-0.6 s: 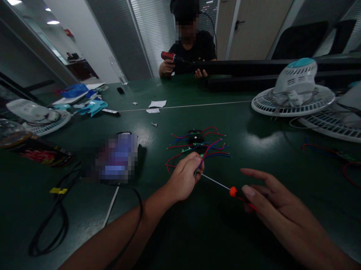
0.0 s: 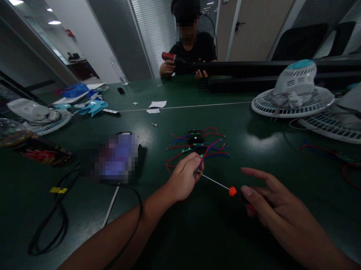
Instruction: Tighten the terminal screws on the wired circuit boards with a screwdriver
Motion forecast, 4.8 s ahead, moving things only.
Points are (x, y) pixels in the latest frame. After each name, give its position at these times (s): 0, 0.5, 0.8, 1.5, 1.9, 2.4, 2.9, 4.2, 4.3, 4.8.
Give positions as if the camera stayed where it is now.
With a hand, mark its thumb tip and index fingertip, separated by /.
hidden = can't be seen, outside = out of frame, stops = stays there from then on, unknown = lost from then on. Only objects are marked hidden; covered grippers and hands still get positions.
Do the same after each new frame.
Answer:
right hand: (242, 184)/(238, 171) (241, 188)/(237, 171) (240, 189)/(238, 171) (241, 189)/(231, 178) (242, 191)/(231, 179) (241, 190)/(232, 177) (242, 190)/(235, 175) (242, 191)/(238, 170) (242, 192)/(238, 172) (245, 185)/(230, 180)

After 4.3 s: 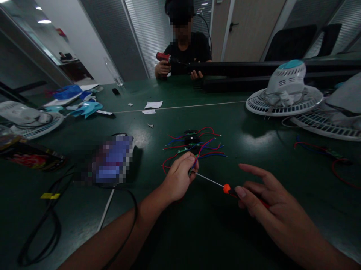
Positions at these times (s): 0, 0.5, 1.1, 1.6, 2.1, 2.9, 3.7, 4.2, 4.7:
right hand: (237, 191)/(234, 170) (239, 184)/(226, 179) (237, 187)/(229, 174) (237, 186)/(232, 174) (235, 189)/(233, 175) (232, 192)/(234, 172) (235, 188)/(230, 174) (233, 189)/(232, 172) (239, 187)/(227, 176)

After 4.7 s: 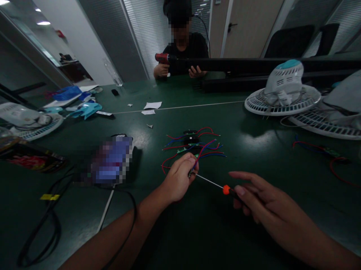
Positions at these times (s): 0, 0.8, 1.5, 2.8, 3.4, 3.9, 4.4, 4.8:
green circuit board with red and blue wires: (191, 170) (191, 170) (191, 170) (191, 171) (191, 172) (191, 170) (192, 171) (192, 163)
right hand: (237, 186)/(226, 175) (230, 191)/(231, 173) (232, 197)/(220, 188) (231, 199)/(227, 212) (229, 201)/(226, 199) (229, 196)/(222, 203) (230, 200)/(227, 200) (230, 195)/(227, 194)

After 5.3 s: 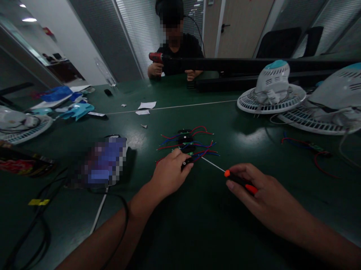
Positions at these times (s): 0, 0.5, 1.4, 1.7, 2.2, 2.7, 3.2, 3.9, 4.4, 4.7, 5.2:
orange and black screwdriver: (228, 175) (218, 174) (310, 137) (335, 126) (313, 139) (260, 143) (224, 163) (227, 185) (227, 188) (231, 190) (230, 189)
green circuit board with red and blue wires: (187, 161) (185, 158) (186, 153) stops
green circuit board with red and blue wires: (316, 148) (316, 148) (316, 148) (316, 148) (321, 145) (250, 156) (189, 176) (187, 169) (187, 170) (190, 172) (190, 173)
left hand: (191, 163)/(191, 159) (187, 160)/(189, 157) (208, 186)/(208, 187) (202, 176)/(203, 178) (205, 181)/(206, 182) (203, 166)/(210, 171) (190, 157)/(199, 163) (187, 153)/(193, 167) (188, 152)/(191, 164) (192, 154)/(192, 167) (193, 153)/(193, 166)
right hand: (229, 181)/(225, 175) (225, 185)/(213, 171) unknown

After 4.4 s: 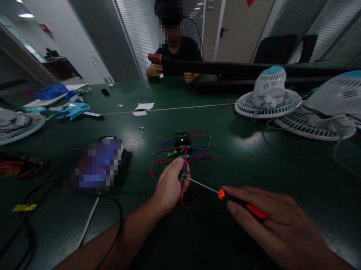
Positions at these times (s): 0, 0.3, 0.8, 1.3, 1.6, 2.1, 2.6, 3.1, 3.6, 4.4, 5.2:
orange and black screwdriver: (223, 195) (227, 197) (226, 195) (226, 195) (230, 195) (227, 189) (227, 188) (228, 188) (228, 187) hidden (228, 187)
green circuit board with red and blue wires: (183, 175) (186, 178) (186, 178) (185, 178) (188, 180) (186, 177) stops
left hand: (185, 156)/(187, 168) (189, 159)/(188, 172) (189, 158)/(189, 170) (190, 159)/(188, 171) (191, 161)/(192, 175) (186, 158)/(188, 169) (187, 158)/(187, 168) (186, 157)/(189, 170) stops
right hand: (234, 201)/(217, 195) (237, 188)/(221, 184) (234, 195)/(223, 189) (236, 203)/(224, 198) (244, 186)/(230, 168) (249, 172)/(230, 175) (239, 181)/(231, 170) (249, 180)/(235, 174) (243, 186)/(233, 172) unknown

